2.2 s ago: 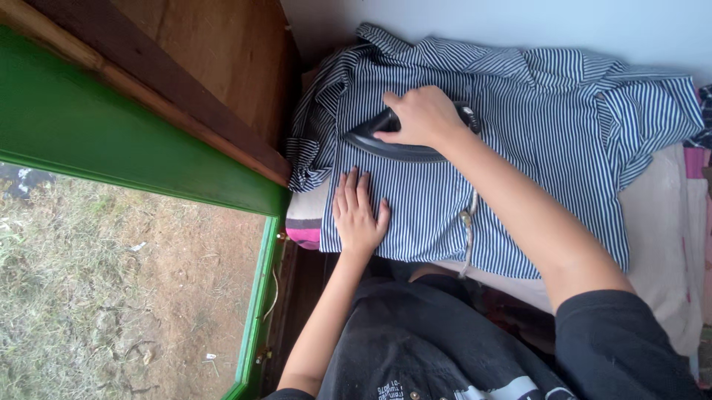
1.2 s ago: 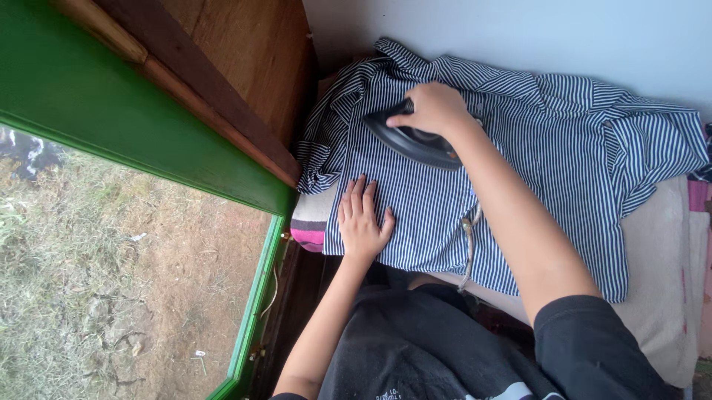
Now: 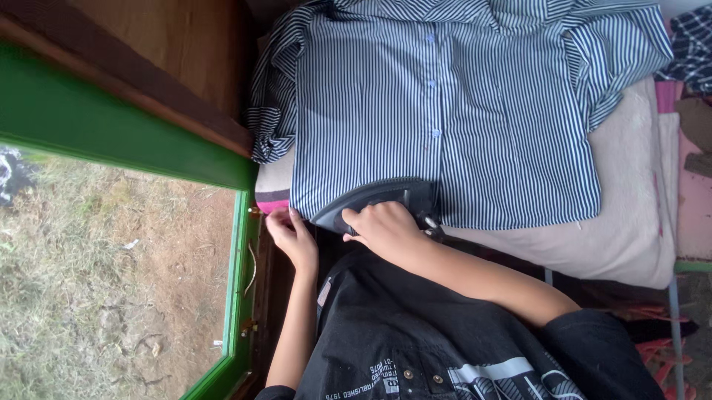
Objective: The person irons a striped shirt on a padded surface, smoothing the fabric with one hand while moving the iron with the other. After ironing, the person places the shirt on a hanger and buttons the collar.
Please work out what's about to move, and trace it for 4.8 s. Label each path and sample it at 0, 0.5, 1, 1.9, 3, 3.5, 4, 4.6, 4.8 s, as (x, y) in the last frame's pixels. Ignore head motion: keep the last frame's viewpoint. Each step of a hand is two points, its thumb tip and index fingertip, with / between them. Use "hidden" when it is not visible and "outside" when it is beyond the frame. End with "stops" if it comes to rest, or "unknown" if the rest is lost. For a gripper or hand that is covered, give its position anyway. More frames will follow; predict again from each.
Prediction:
black clothes iron: (378, 207) (478, 207) outside (708, 159) outside stops
blue and white striped shirt: (436, 117) (436, 117) (436, 117) (436, 117) (405, 110) (423, 178) (417, 153) (433, 174) (437, 168)
left hand: (291, 210)/(287, 212) (375, 214)/(372, 204) (473, 231)/(476, 196) (485, 205)/(488, 195) (273, 172)/(268, 177) (289, 273)/(279, 267) (300, 162)/(275, 168) (301, 225)/(299, 220) (296, 190)/(280, 187)
right hand: (345, 239)/(356, 215) (494, 212)/(511, 203) outside outside (533, 166)/(540, 136) (595, 254)/(581, 241) (536, 152)/(538, 144) (587, 205)/(587, 195) (588, 196)/(603, 188)

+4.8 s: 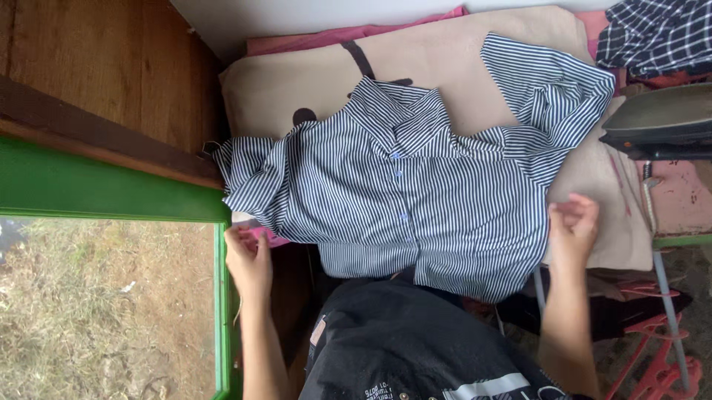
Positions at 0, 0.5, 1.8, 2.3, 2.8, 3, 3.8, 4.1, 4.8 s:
blue and white striped shirt: (403, 194) (403, 194) (404, 146) (401, 160) (418, 191) stops
left hand: (266, 230)/(250, 229) (333, 126)/(304, 107) (389, 96)/(373, 88) (331, 110)/(322, 114) (355, 133)/(332, 113) (411, 185)/(401, 163) (564, 368)/(579, 359) outside outside
right hand: (551, 204)/(564, 195) (444, 128)/(466, 115) (400, 90)/(411, 84) (456, 91)/(466, 92) (487, 147)/(504, 134) (513, 218)/(529, 210) outside outside outside

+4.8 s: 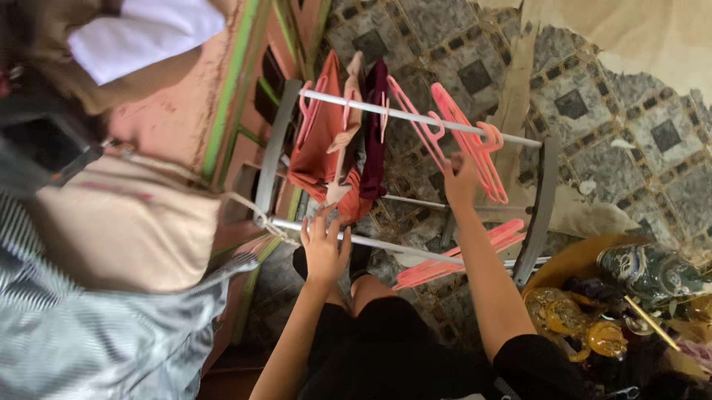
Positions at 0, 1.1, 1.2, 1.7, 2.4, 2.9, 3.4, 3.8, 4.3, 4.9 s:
blue and white striped shirt: (95, 331) (95, 331) (95, 331) (95, 331) (95, 331) (95, 331) outside outside outside outside
pink plastic hanger: (421, 124) (428, 137) (415, 142) (394, 139) (209, 167) outside outside outside outside outside
left hand: (347, 231)/(344, 219) (352, 219)/(350, 207) (345, 223)/(343, 211) (267, 268)/(260, 256) outside outside outside outside outside outside
right hand: (446, 154)/(455, 149) (444, 135)/(447, 139) (442, 140)/(443, 141) (405, 132)/(387, 118) (174, 161)/(180, 149) outside outside outside outside outside

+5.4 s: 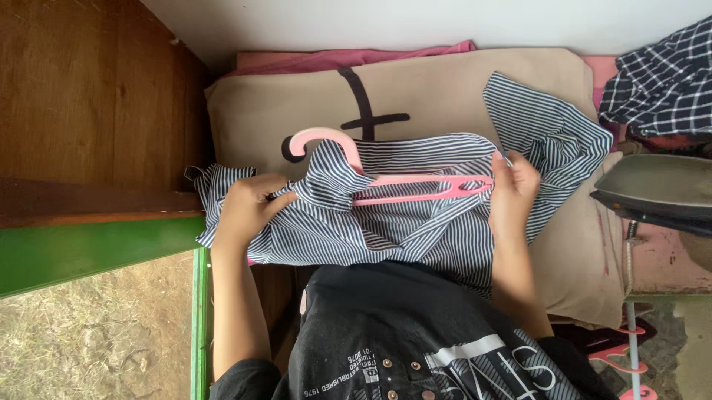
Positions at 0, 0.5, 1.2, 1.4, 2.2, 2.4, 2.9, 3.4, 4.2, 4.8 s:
blue and white striped shirt: (384, 222) (384, 225) (388, 201) stops
pink plastic hanger: (369, 183) (388, 194) (378, 123) (378, 115) (375, 99) stops
left hand: (297, 196)/(281, 184) (311, 180)/(295, 166) (376, 141)/(362, 132) (386, 147)/(363, 140) (366, 147)/(361, 143) (368, 153)/(363, 140) (370, 152)/(368, 146) (372, 149)/(369, 150) (367, 162)/(365, 159) (371, 162)/(369, 158)
right hand: (498, 155)/(492, 165) (490, 154)/(485, 161) (396, 140)/(401, 129) (396, 124)/(398, 122) (381, 141)/(385, 136) (382, 138)/(385, 135) (377, 148)/(378, 145) (377, 150)/(381, 148) (378, 156)/(384, 154) (379, 158)/(382, 157)

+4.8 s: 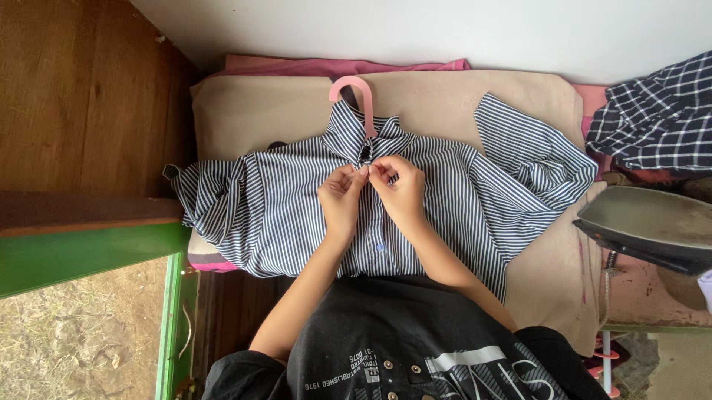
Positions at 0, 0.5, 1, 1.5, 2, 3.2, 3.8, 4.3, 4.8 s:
left hand: (363, 171)/(361, 167) (364, 167)/(366, 172) (362, 168)/(362, 169) (363, 171)/(362, 170) (358, 171)/(358, 168) (356, 166)/(359, 161) (368, 169)/(360, 161) (363, 169)/(363, 168) (358, 162)/(354, 155)
right hand: (371, 168)/(374, 166) (370, 165)/(376, 165) (370, 166)/(375, 167) (370, 167)/(373, 167) (367, 169)/(369, 167) (368, 161)/(367, 161) (367, 159)/(369, 158) (371, 159)/(371, 161) (379, 182)/(383, 180)

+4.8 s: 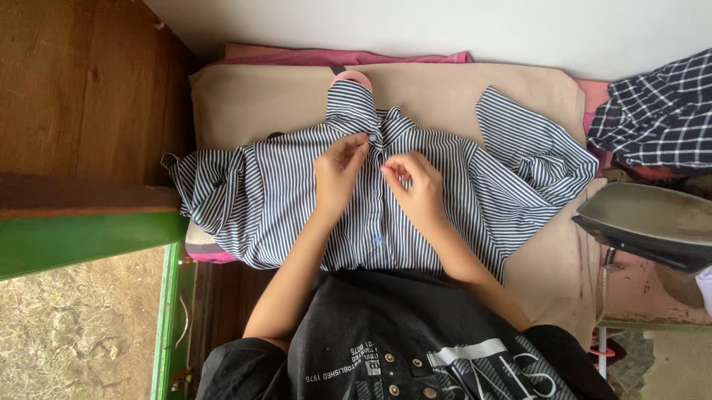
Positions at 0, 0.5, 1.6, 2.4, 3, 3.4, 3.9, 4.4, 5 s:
blue and white striped shirt: (375, 200) (383, 202) (378, 205) (378, 207) (378, 209) (378, 210) (380, 209) (388, 205) (390, 198)
pink plastic hanger: (356, 77) (356, 77) (356, 77) (356, 77) (356, 77) (356, 77) (356, 77) (408, 112) (424, 92)
left hand: (366, 147)/(362, 140) (379, 197)/(368, 189) (372, 194)/(370, 190) (368, 193)/(371, 189) (378, 199)/(368, 193) (370, 198)/(373, 197) (269, 176)/(239, 156) (274, 176)/(238, 160) (287, 163)/(249, 146)
right hand: (387, 167)/(392, 164) (394, 196)/(394, 190) (381, 187)/(385, 186) (380, 188)/(383, 186) (376, 193)/(377, 189) (379, 193)/(379, 190) (436, 151)/(453, 128) (452, 162)/(473, 155) (464, 145)/(488, 137)

